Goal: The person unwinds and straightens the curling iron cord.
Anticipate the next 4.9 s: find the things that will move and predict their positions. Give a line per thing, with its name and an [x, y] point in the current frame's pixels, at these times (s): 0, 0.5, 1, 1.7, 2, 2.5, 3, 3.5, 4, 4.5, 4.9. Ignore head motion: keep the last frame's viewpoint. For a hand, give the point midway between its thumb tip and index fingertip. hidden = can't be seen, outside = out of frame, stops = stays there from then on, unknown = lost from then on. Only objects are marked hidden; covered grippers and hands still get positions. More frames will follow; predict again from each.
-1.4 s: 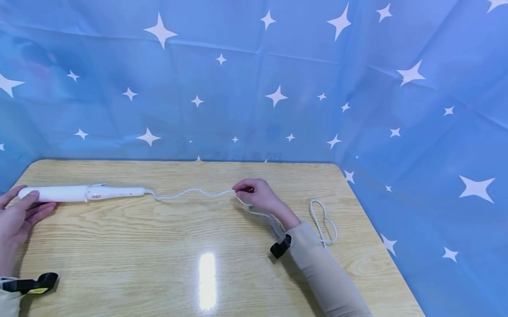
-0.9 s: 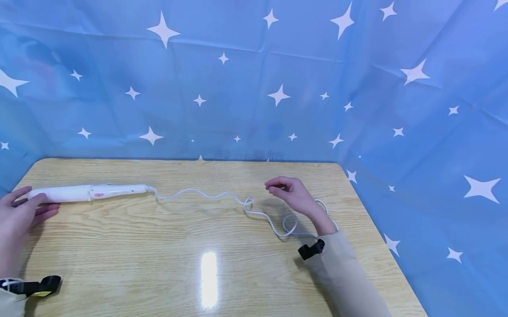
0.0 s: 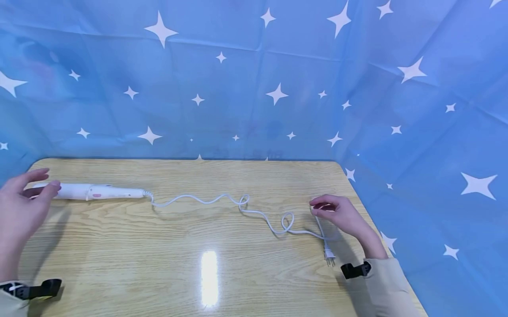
white power cord with plug: [252, 212] [252, 212] [254, 212] [255, 212] [255, 211] [253, 212] [255, 195] [256, 182] [257, 178] stops
left hand: [55, 176] [97, 178] [109, 190] [108, 193] stops
right hand: [318, 209] [329, 221] [323, 224] [326, 225] [327, 225] [328, 217] [332, 204] [331, 200] [331, 195] [342, 191] [342, 189]

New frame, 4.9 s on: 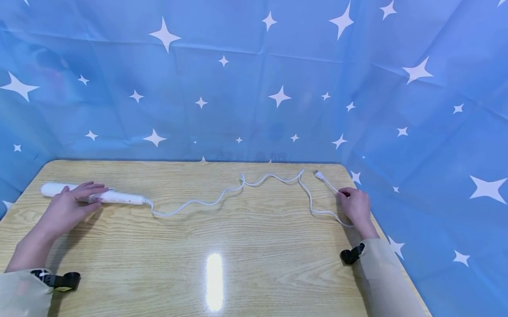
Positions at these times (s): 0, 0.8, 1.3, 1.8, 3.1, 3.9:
white power cord with plug: [263, 178] [262, 178] [262, 178] [263, 178] [261, 206] hidden
left hand: [110, 196] [107, 198] [151, 203] [179, 219] [181, 247] unknown
right hand: [346, 192] [346, 190] [322, 189] [317, 195] [319, 197] unknown

